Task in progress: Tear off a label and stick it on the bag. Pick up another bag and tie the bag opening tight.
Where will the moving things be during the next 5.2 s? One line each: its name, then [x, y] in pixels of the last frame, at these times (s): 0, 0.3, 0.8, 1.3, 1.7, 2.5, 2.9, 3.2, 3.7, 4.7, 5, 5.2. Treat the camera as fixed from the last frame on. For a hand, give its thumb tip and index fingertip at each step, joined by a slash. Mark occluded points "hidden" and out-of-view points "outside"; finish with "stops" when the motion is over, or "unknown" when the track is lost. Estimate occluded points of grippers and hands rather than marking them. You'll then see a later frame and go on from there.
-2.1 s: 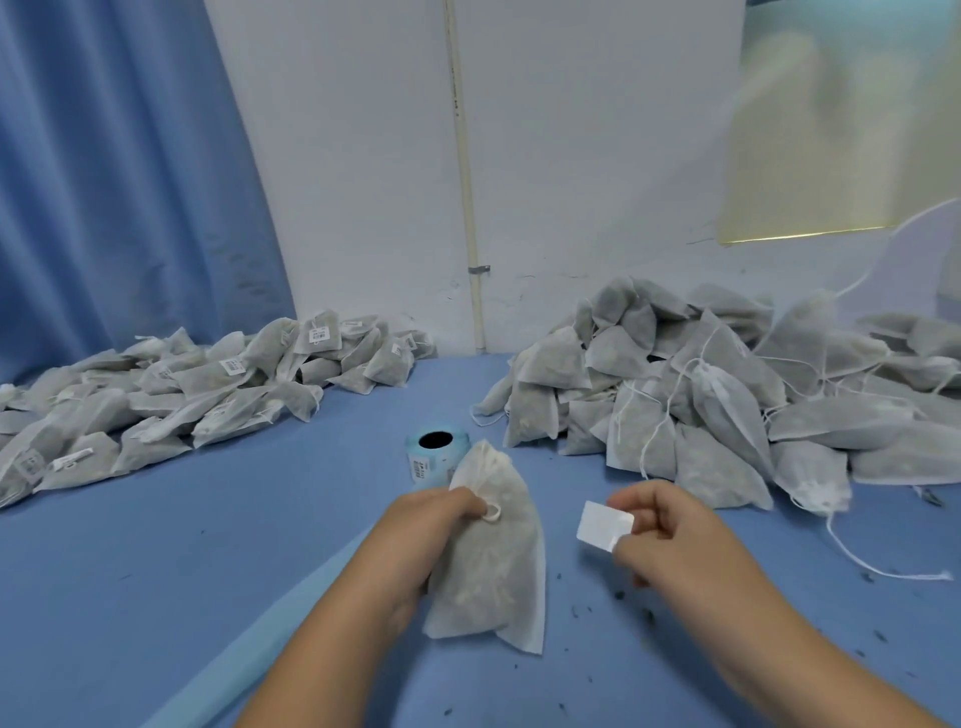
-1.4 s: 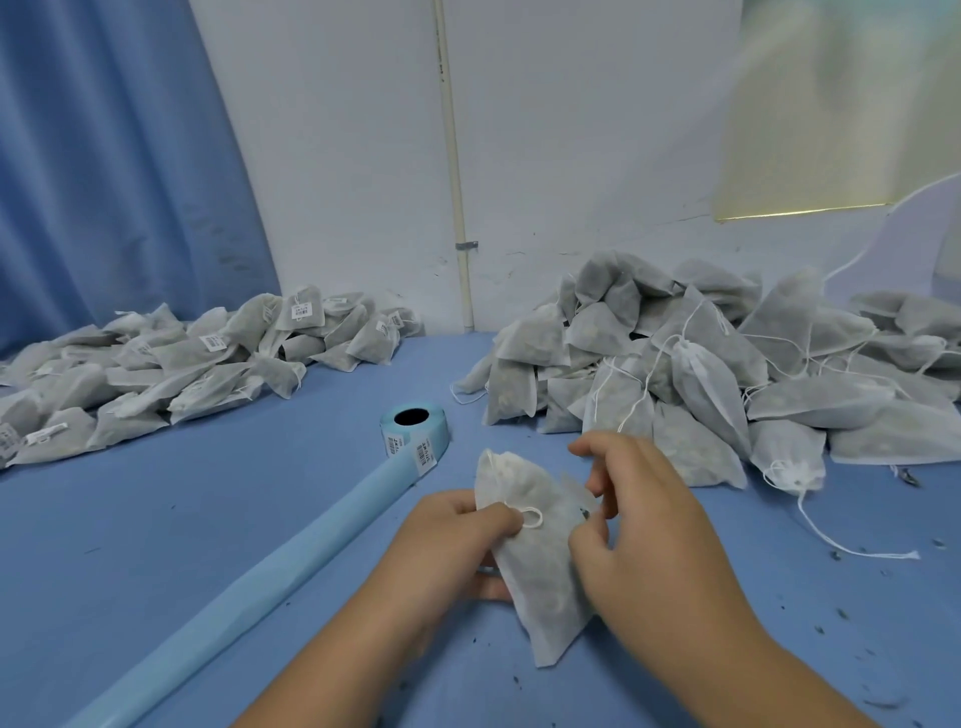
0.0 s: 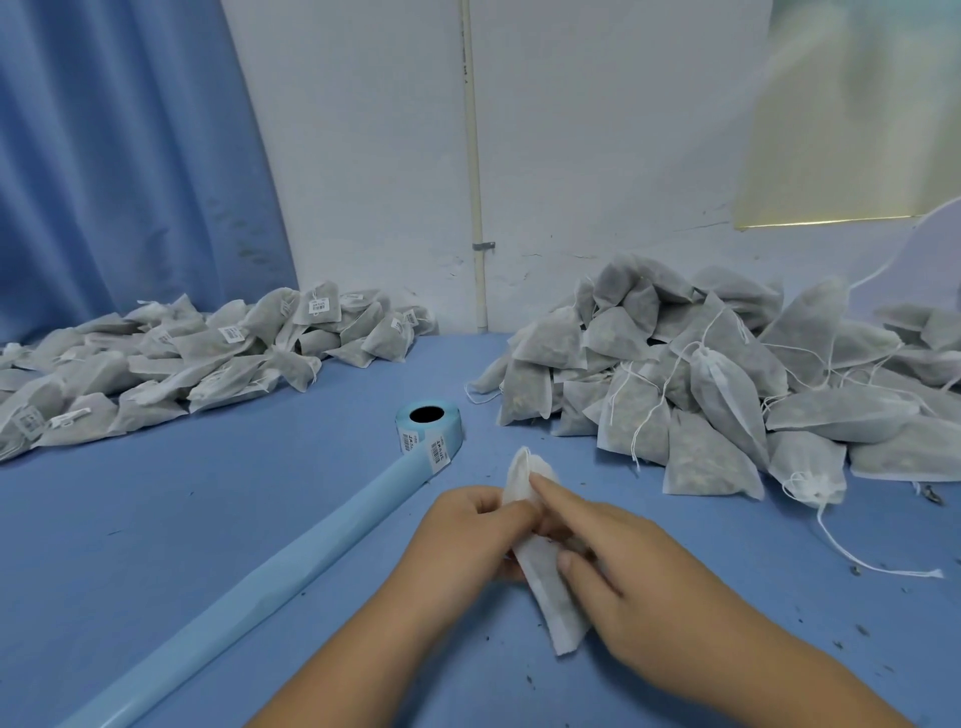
white mesh drawstring bag: [544, 555] [571, 561] [601, 581] [527, 495] [447, 436] [301, 351] stops
white barcode label: hidden [562, 515] [570, 534] [494, 448] [381, 398] hidden hidden hidden hidden hidden hidden hidden
white mesh drawstring bag: [550, 341] [550, 341] [550, 341] [550, 341] [550, 341] [550, 341] [550, 341] [550, 341] [543, 330] [455, 527] [455, 585] [449, 568]
left hand: [546, 506]/[553, 537] [557, 483]/[576, 515] [576, 551]/[587, 540] [496, 448]/[505, 458] [345, 425]/[388, 416] [384, 423]/[395, 423] [464, 451]/[468, 455] [465, 452]/[472, 457] [443, 435]/[451, 438] [469, 472]/[495, 479] [514, 510]/[515, 545] [511, 464]/[502, 521]
right hand: [552, 541]/[512, 463] [544, 518]/[557, 466] [563, 504]/[551, 529] [480, 519]/[486, 531] [387, 442]/[385, 453] [415, 428]/[402, 422] [565, 389]/[571, 366] [518, 358]/[560, 319] [536, 353]/[538, 330] [566, 472]/[553, 444] [523, 498]/[509, 477] [553, 487]/[535, 513]

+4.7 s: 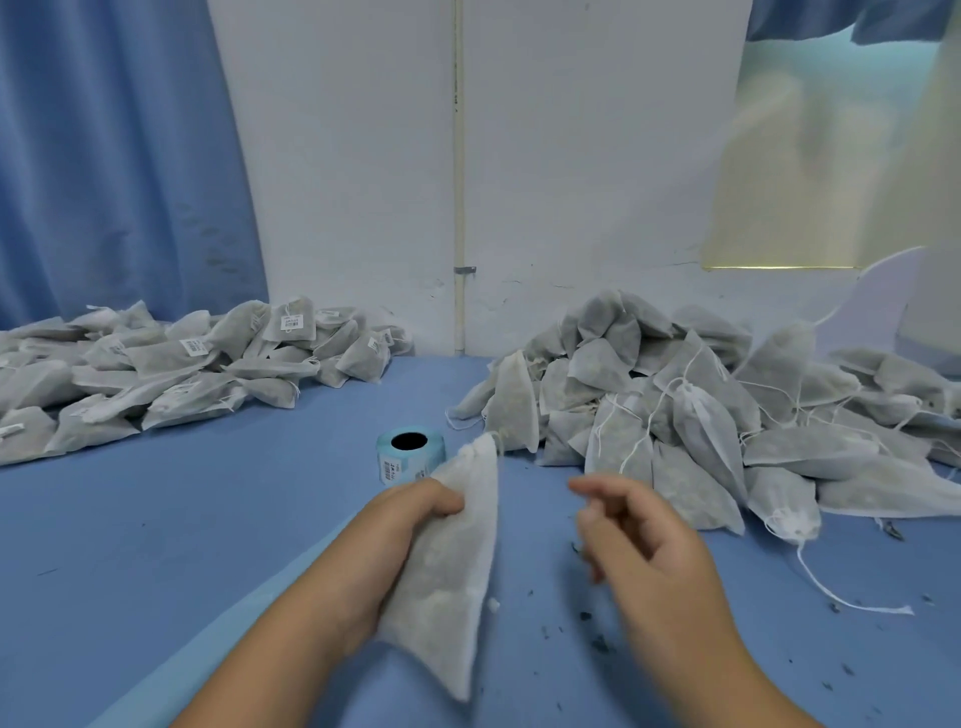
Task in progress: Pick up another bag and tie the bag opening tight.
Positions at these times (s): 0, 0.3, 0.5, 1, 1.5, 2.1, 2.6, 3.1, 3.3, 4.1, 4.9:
white mesh drawstring bag: [447, 567] [454, 633] [449, 614] [581, 626] [517, 660] [506, 662] [500, 685] [481, 691] stops
left hand: [469, 509]/[493, 517] [521, 554]/[516, 588] [520, 504]/[505, 564] [579, 579]/[598, 572] [577, 519]/[584, 566] [561, 562]/[561, 609] [546, 537]/[529, 553] [545, 560]/[542, 589] [560, 584]/[544, 614] [548, 532]/[544, 571] [552, 538]/[559, 573]
right hand: [570, 512]/[561, 484] [528, 539]/[511, 516] [556, 527]/[539, 556] [574, 521]/[570, 550] [565, 514]/[572, 549] [563, 546]/[570, 570] [585, 509]/[577, 501] [552, 556]/[561, 577] [550, 581]/[555, 599] [543, 556]/[556, 543] [553, 554]/[555, 582]

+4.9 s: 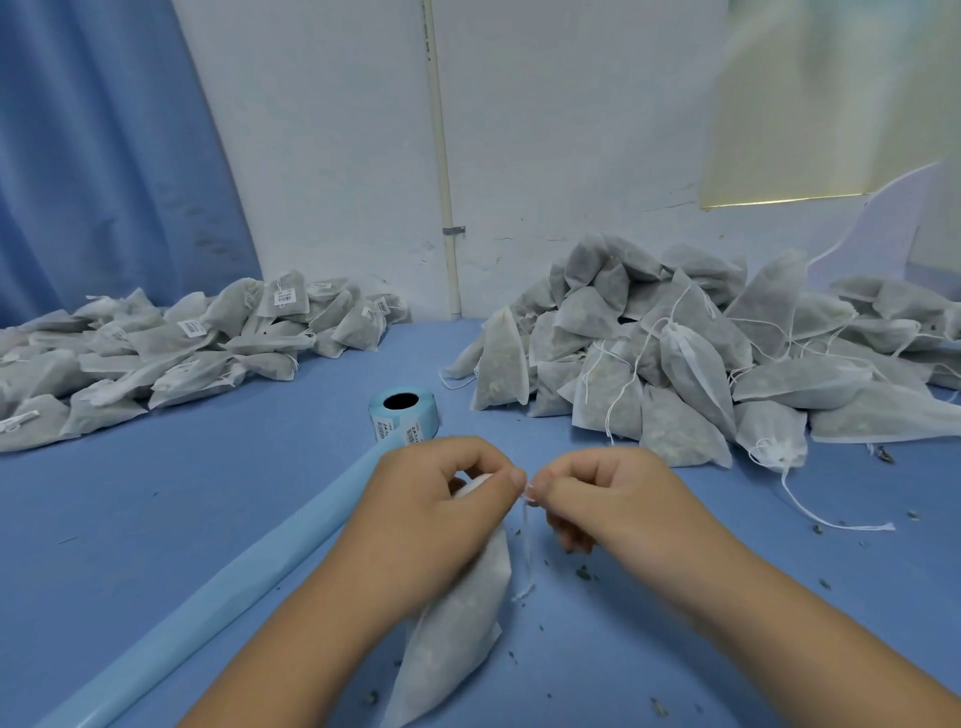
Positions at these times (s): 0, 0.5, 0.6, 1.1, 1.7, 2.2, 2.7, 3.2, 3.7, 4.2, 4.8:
white mesh drawstring bag: [455, 615] [475, 620] [477, 618] [459, 625] [419, 596] [444, 562] [528, 540] [552, 619] [518, 547] [399, 465] [348, 474]
left hand: [520, 472]/[525, 503] [532, 465]/[521, 504] [525, 460]/[522, 501] [523, 458]/[522, 489] [499, 454]/[492, 484] [515, 474]/[508, 499] [545, 564]/[565, 486] [585, 565]/[565, 590] [513, 459]/[503, 492] [374, 434]/[386, 439] [321, 458]/[336, 446]
right hand: [522, 488]/[524, 513] [526, 490]/[534, 496] [527, 493]/[523, 498] [526, 477]/[527, 492] [584, 469]/[595, 477] [570, 495]/[637, 477] [638, 387]/[672, 407] [627, 378]/[645, 405] [514, 510]/[502, 514] [478, 476]/[467, 473] [392, 415]/[417, 437]

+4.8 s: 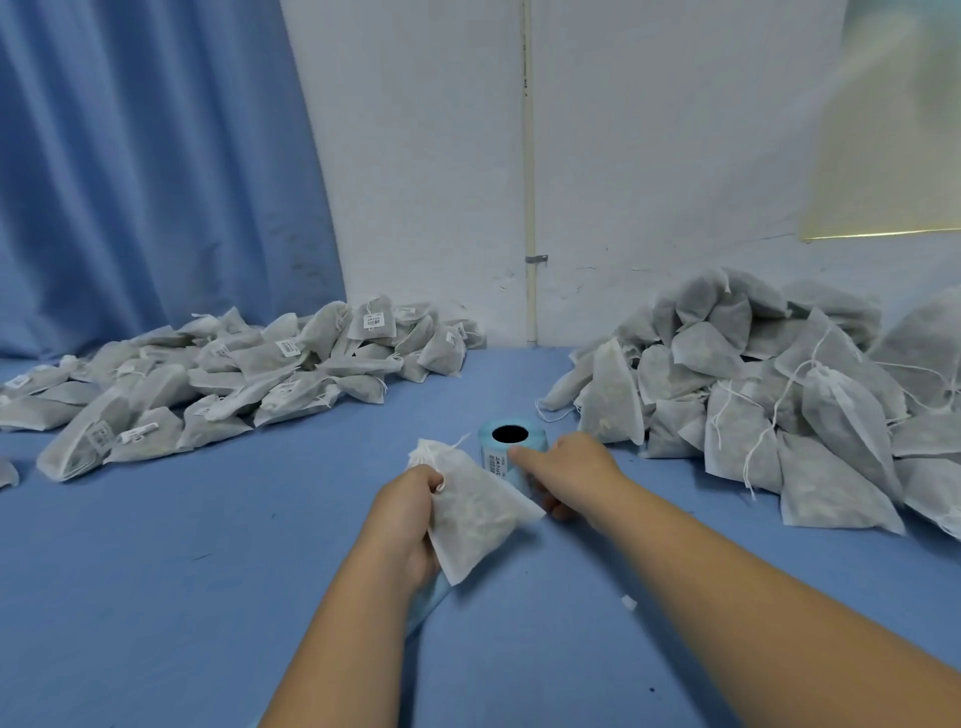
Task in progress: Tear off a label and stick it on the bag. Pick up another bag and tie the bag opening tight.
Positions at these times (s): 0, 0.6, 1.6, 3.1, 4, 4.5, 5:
white mesh drawstring bag: [471, 510] [477, 511] [606, 547] [651, 574] [424, 366] [258, 360] [258, 360]
white barcode label: hidden [547, 478] hidden [667, 535] hidden hidden hidden
left hand: [445, 492]/[459, 480] [448, 489]/[458, 484] [616, 498]/[601, 531] [651, 492]/[671, 519] [394, 458]/[448, 445] [486, 488]/[466, 473] [473, 481]/[467, 501]
right hand: [512, 451]/[534, 474] [551, 484]/[562, 488] [673, 527]/[696, 514] [656, 516]/[654, 508] [420, 370]/[422, 384] [585, 412]/[549, 414] [561, 429]/[509, 426]

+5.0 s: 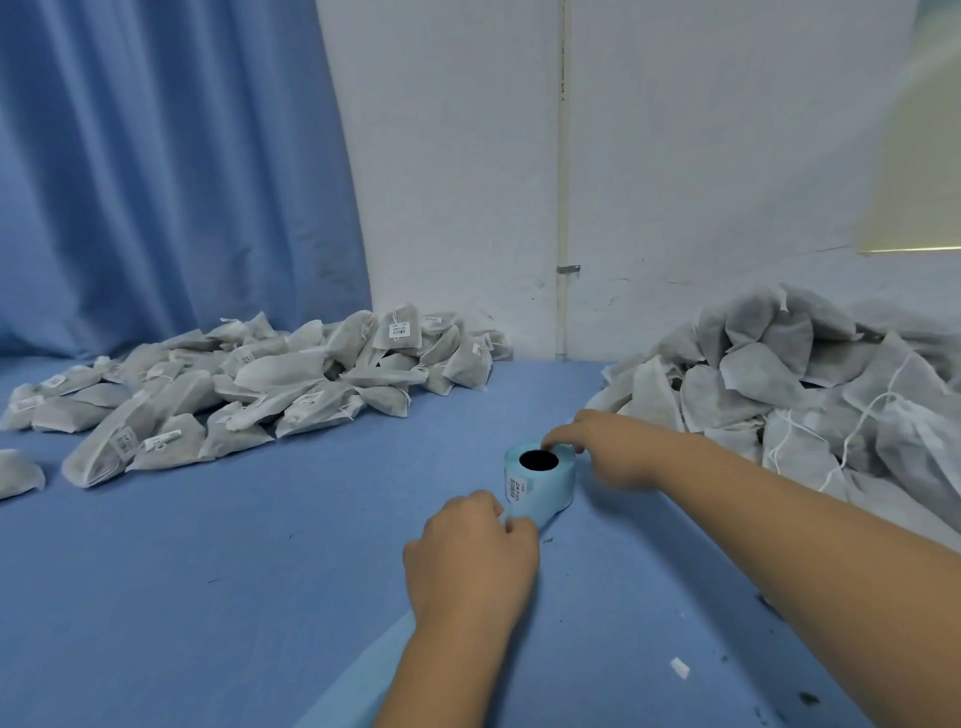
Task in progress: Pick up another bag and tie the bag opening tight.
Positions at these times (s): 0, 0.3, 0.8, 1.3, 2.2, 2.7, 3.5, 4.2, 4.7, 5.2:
white mesh drawstring bag: [799, 447] [799, 447] [799, 447] [799, 447] [799, 447] [800, 465] [721, 605] [726, 595] [778, 676] outside
left hand: [504, 514]/[497, 537] [475, 499]/[470, 525] [462, 503]/[452, 532] [445, 517]/[442, 544] [483, 536]/[472, 536] [664, 574]/[668, 576] [704, 517]/[703, 540] [827, 645]/[703, 613] [810, 686]/[857, 701] [738, 547]/[781, 599]
right hand: [598, 456]/[540, 449] [586, 457]/[528, 458] [577, 476]/[541, 470] [582, 479]/[550, 469] [818, 499]/[802, 478] [762, 476]/[829, 482] [706, 658]/[737, 518] [774, 576]/[760, 609] [851, 549]/[849, 592] [752, 642]/[756, 679]

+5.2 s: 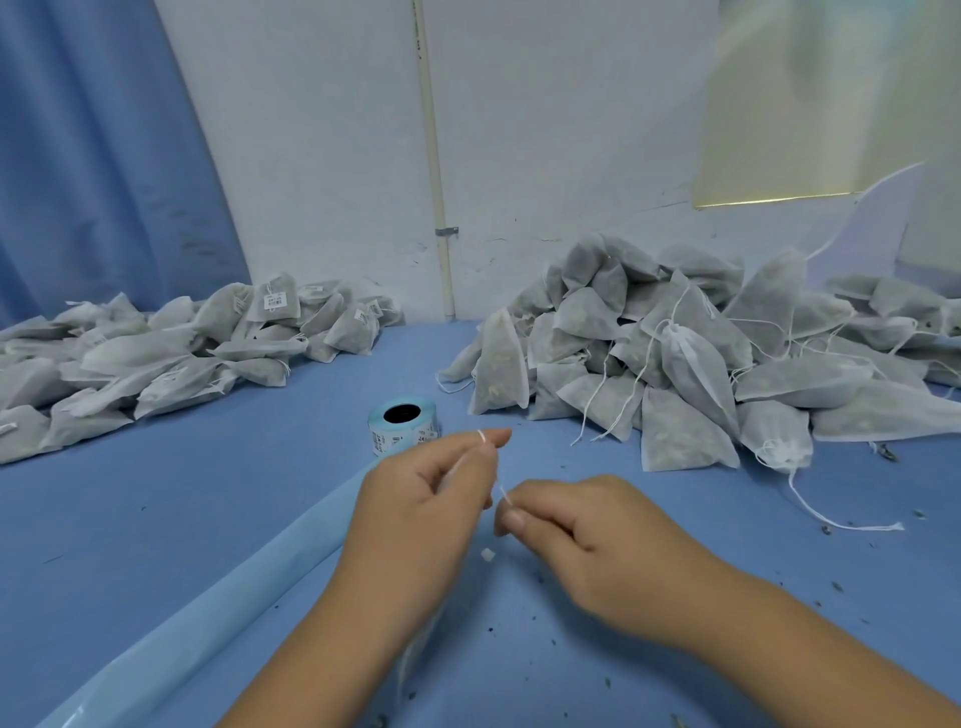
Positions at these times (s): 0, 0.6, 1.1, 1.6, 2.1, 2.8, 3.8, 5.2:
white mesh drawstring bag: [420, 638] [452, 620] [437, 637] [462, 632] [476, 635] [492, 657] [483, 674] [479, 648]
left hand: [488, 442]/[516, 476] [524, 482]/[551, 525] [519, 477]/[540, 496] [495, 435]/[508, 436] [537, 487]/[527, 515] [518, 483]/[508, 505] [530, 489]/[526, 514] [516, 463]/[505, 513]
right hand: [503, 514]/[508, 541] [548, 474]/[553, 509] [574, 446]/[570, 475] [537, 501]/[537, 524] [539, 468]/[547, 492] [518, 493]/[529, 514] [543, 498]/[542, 506] [523, 485]/[531, 496]

